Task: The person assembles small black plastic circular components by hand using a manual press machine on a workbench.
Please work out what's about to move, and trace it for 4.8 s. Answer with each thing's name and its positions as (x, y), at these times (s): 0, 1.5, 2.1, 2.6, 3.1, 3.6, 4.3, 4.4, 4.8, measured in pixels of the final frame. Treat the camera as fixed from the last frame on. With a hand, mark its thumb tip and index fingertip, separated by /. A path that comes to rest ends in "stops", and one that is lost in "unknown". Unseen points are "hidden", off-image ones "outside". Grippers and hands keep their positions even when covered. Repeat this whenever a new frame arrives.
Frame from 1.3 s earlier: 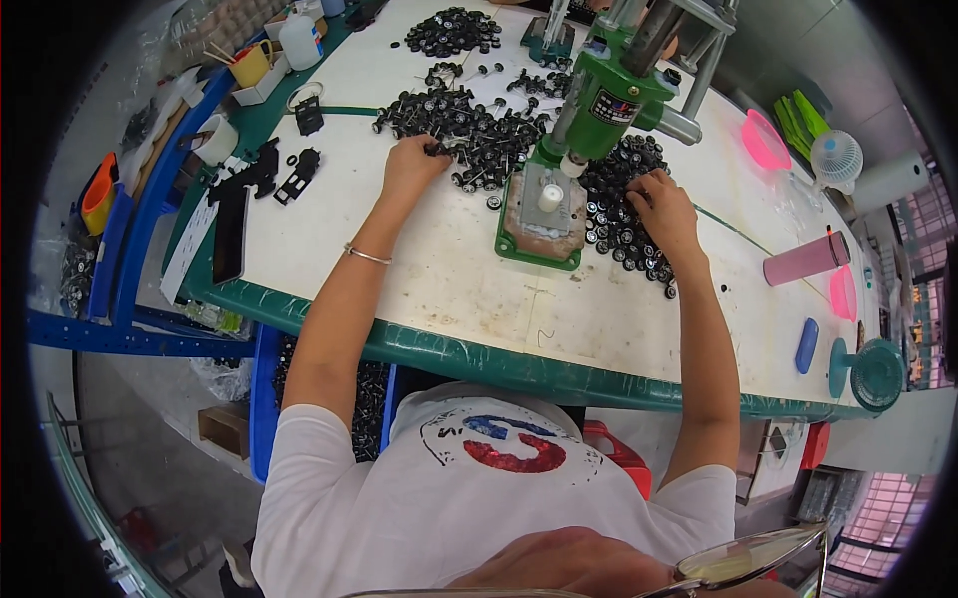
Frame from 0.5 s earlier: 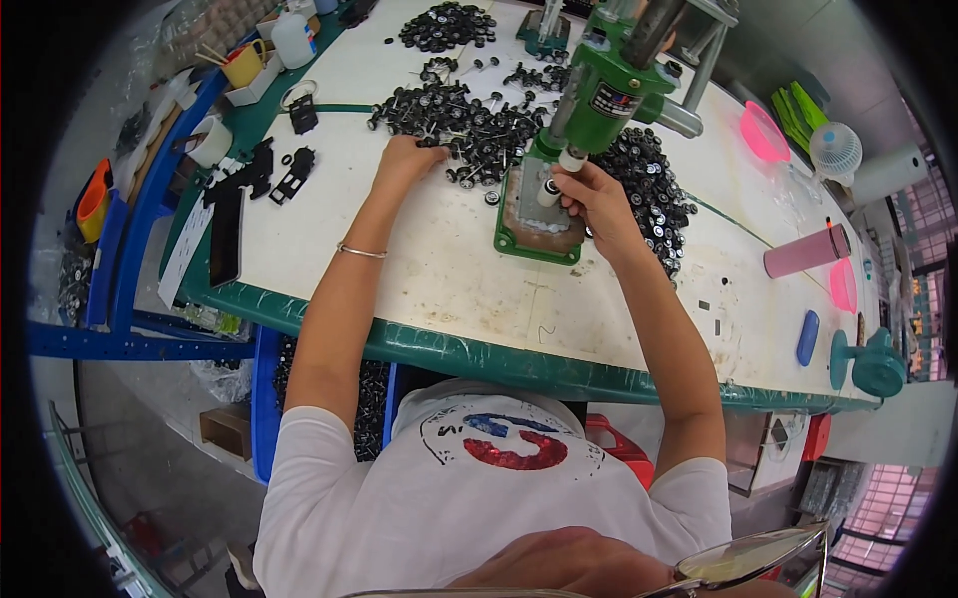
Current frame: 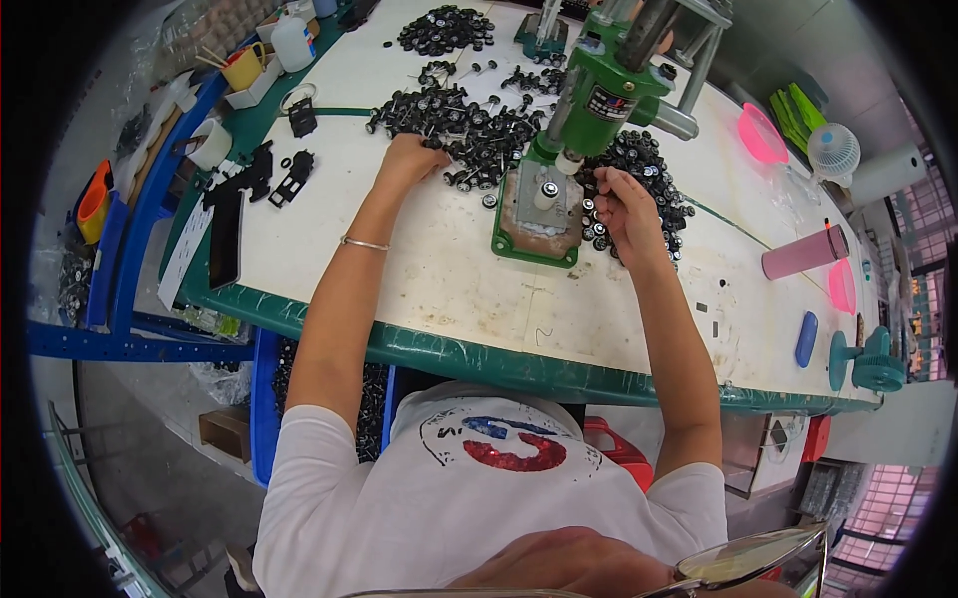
metal press lever with red knob: (702, 67) (701, 84) (710, 86) (756, 109) (755, 106) (715, 50) (696, 67) stops
bunch of black wheel axles: (433, 145) (532, 170) (529, 172) (527, 173) (537, 172) (528, 156) (412, 164) (409, 165) (428, 176)
left hand: (448, 161)/(437, 163) (561, 183)/(560, 171) (560, 183)/(557, 172) (557, 184)/(553, 174) (563, 187)/(563, 169) (549, 168)/(550, 155) (428, 173)/(428, 172) (430, 174)/(431, 174) (432, 184)/(429, 171)
right hand: (612, 172)/(598, 174) outside outside/(780, 7) (831, 74)/(814, 117) (824, 76)/(801, 110) outside (630, 204)/(630, 194) (632, 205)/(632, 195) (583, 195)/(583, 176)

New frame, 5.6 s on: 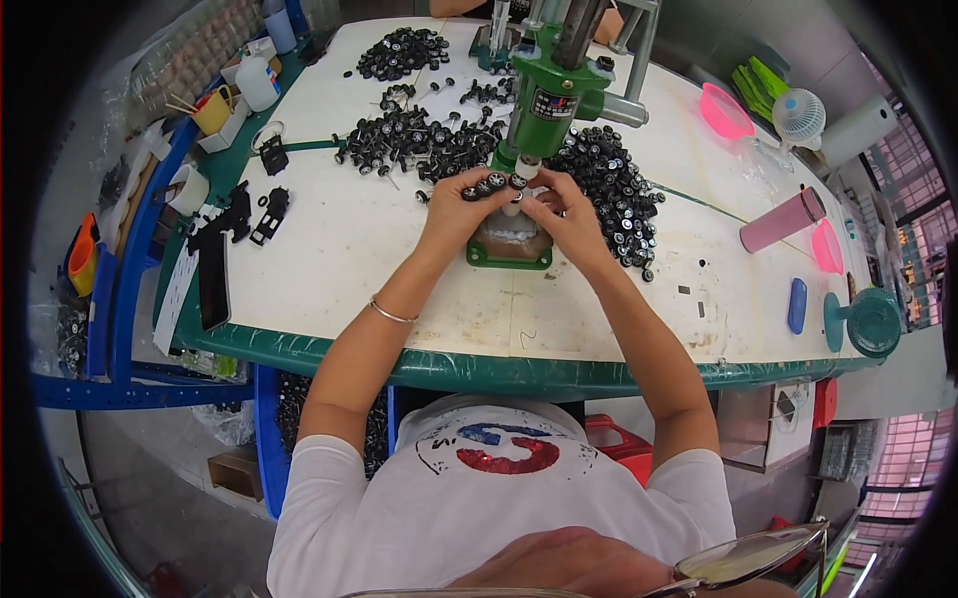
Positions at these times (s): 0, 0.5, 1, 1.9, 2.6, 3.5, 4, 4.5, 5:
bunch of black wheel axles: (486, 185) (491, 177) (489, 179) (492, 179) (377, 162) (465, 171) (469, 172) (495, 175) (496, 175)
left hand: (514, 195)/(511, 186) (519, 187)/(516, 174) (519, 188)/(517, 177) (523, 192)/(519, 173) (391, 175)/(376, 182) (494, 174)/(495, 172) (499, 180)/(497, 174) (523, 191)/(518, 182) (526, 187)/(520, 179)
right hand: (526, 204)/(531, 173) (666, 14)/(645, 16) outside outside (589, 173)/(590, 165) (528, 202)/(525, 185) (518, 200)/(513, 191) (663, 87)/(641, 79) outside

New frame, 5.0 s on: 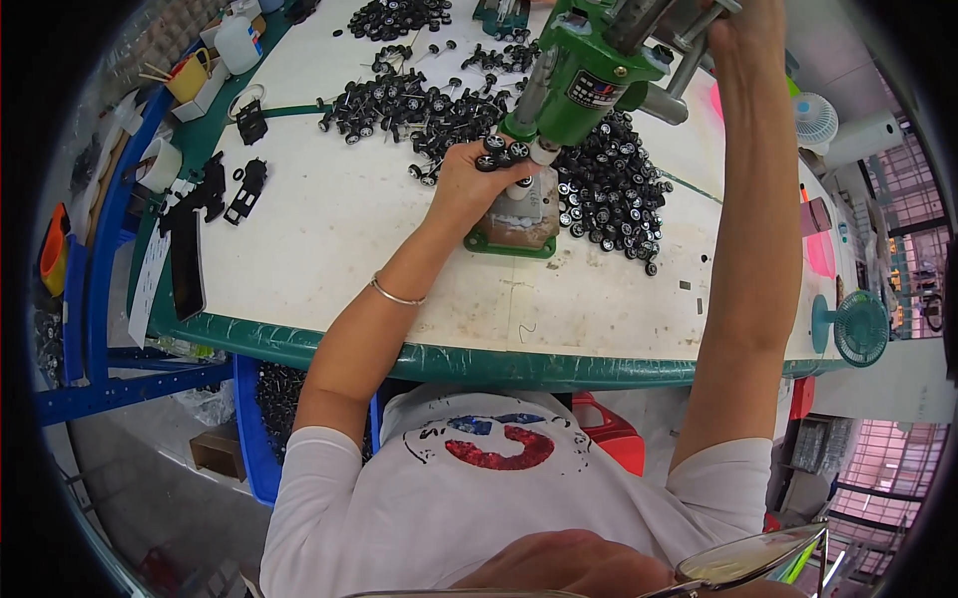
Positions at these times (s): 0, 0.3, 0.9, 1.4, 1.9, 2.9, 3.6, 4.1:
metal press lever with red knob: (693, 57) (728, 71) (702, 43) (692, 42) (692, 42) (692, 42) (694, 48) (707, 60)
bunch of black wheel axles: (501, 152) (498, 154) (493, 150) (404, 160) (415, 160) (490, 159) (498, 152) (496, 152)
left hand: (534, 169)/(527, 159) (528, 174)/(524, 161) (527, 166)/(521, 163) (421, 176)/(410, 167) (438, 136)/(444, 138) (519, 175)/(502, 161) (538, 168)/(529, 154) (534, 169)/(525, 155)
right hand: outside (830, 13)/(826, 29) outside (685, 67)/(669, 66) (603, 168)/(603, 158) (560, 152)/(552, 139) outside unknown

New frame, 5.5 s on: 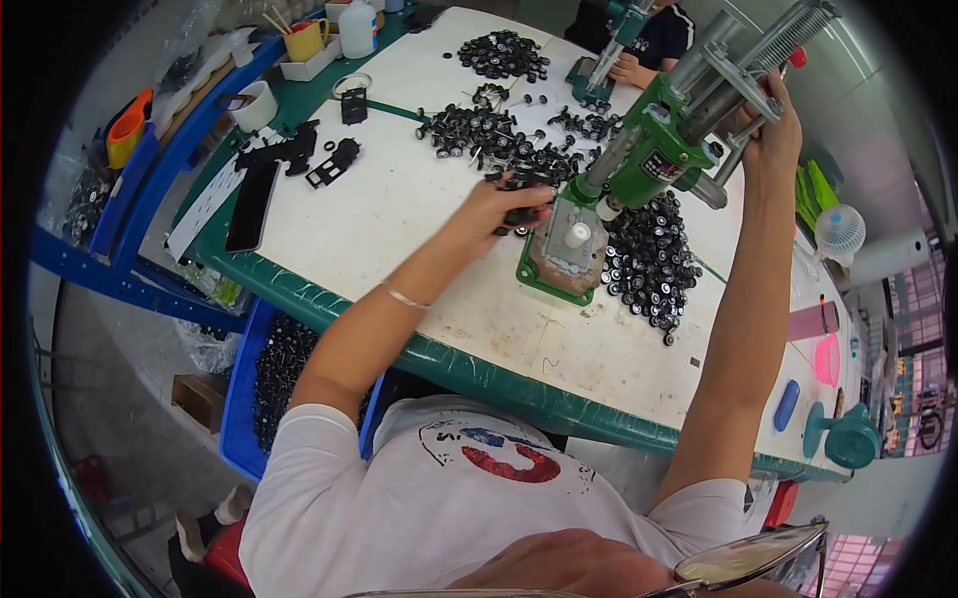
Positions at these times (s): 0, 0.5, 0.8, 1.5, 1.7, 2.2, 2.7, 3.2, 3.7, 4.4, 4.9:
metal press lever with red knob: (748, 132) (745, 138) (745, 138) (745, 138) (745, 138) (745, 138) (745, 138) (745, 138) (745, 138) (733, 152) (765, 174)
bunch of black wheel axles: hidden hidden hidden hidden hidden (451, 229) (494, 212) (558, 211) (594, 218) stops
small black wheel: hidden hidden hidden hidden hidden (628, 283) (615, 260) (579, 228) stops
left hand: (548, 190)/(541, 189) (250, 360)/(240, 335) (390, 165)/(395, 161) (504, 164)/(494, 151) (524, 224)/(523, 187) (455, 242)/(455, 224) (491, 210)/(491, 200) (552, 219)/(555, 207) (588, 229)/(587, 221) stops
right hand: (773, 73)/(757, 77) (764, 139)/(741, 132) (740, 211)/(721, 207) (715, 290)/(701, 291) (667, 273)/(657, 276) (626, 291)/(632, 282) (615, 272)/(622, 267) (584, 229)/(581, 220) (683, 200)/(673, 192) (787, 52)/(779, 65) (839, 132)/(828, 165)

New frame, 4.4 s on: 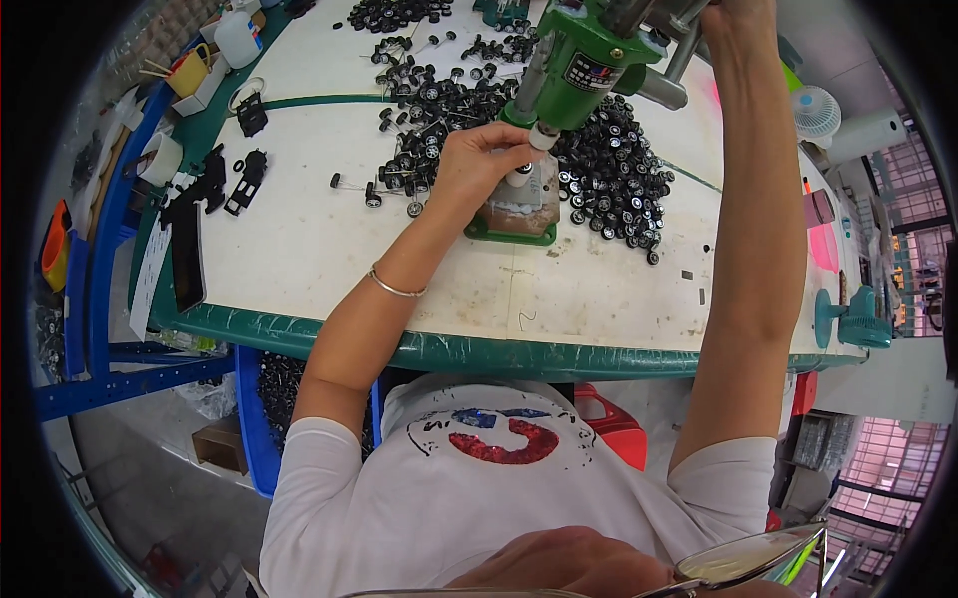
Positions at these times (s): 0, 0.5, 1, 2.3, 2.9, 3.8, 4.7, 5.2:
metal press lever with red knob: (687, 45) (741, 67) (725, 36) (686, 32) (686, 32) (699, 43) (763, 81) (697, 35)
bunch of black wheel axles: (530, 152) (533, 154) (523, 142) (453, 136) (499, 145) (501, 147) (513, 148) (402, 142)
small black wheel: hidden hidden hidden (558, 173) (527, 166) (525, 171) (525, 171) hidden
left hand: (535, 157)/(537, 147) (533, 160)/(535, 152) (537, 160)/(536, 134) (476, 143)/(471, 135) (520, 155)/(516, 147) (538, 158)/(537, 147) (540, 159)/(540, 136) (439, 148)/(442, 141)
right hand: outside (824, 15)/(817, 54) outside (567, 182)/(568, 174) (545, 164)/(546, 143) unknown

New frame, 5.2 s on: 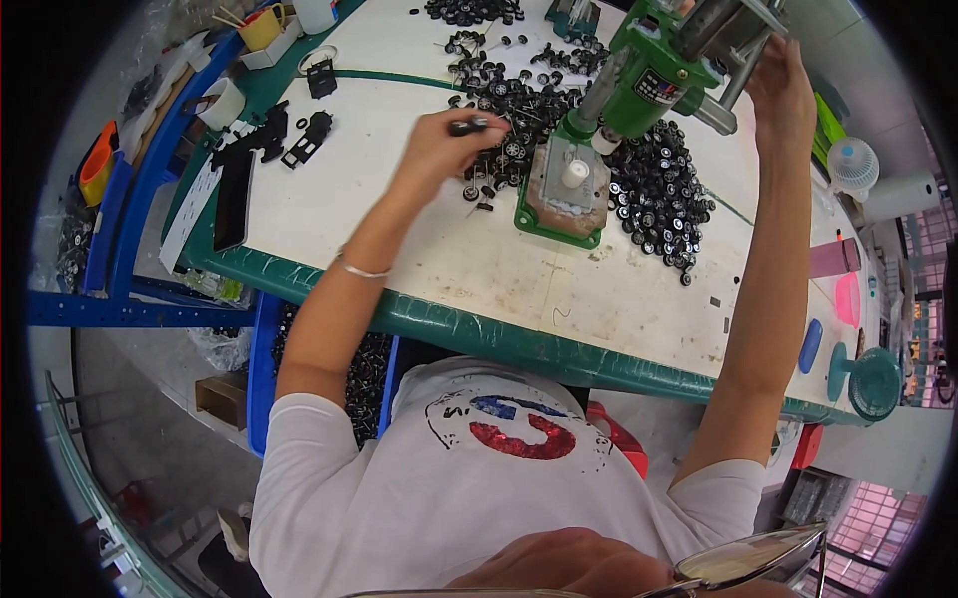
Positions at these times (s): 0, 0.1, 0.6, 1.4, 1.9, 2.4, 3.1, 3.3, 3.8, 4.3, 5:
metal press lever with red knob: (747, 67) (745, 74) (745, 74) (745, 74) (745, 74) (749, 76) (785, 99) (792, 109) (746, 68) (735, 74) (735, 74)
bunch of black wheel axles: (469, 127) (434, 150) (442, 190) (496, 149) (559, 148) (569, 145) (564, 150) (564, 150) (509, 135) (473, 210) (447, 141)
left hand: (503, 138)/(506, 133) (471, 157)/(470, 155) (467, 200)/(464, 200) (525, 162)/(519, 156) (587, 165)/(583, 158) (593, 164)/(592, 154) (588, 167)/(587, 152) (589, 166)/(588, 148) (532, 140)/(526, 125) (486, 216)/(488, 203) (484, 131)/(490, 132)
right hand: (793, 49)/(770, 40) (782, 87)/(763, 80) (653, 211)/(655, 208) (582, 168)/(584, 160) (648, 139)/(639, 132) outside (875, 70)/(859, 94) (871, 93)/(853, 127) outside/(768, 1) (635, 206)/(639, 201) (630, 206)/(628, 198)

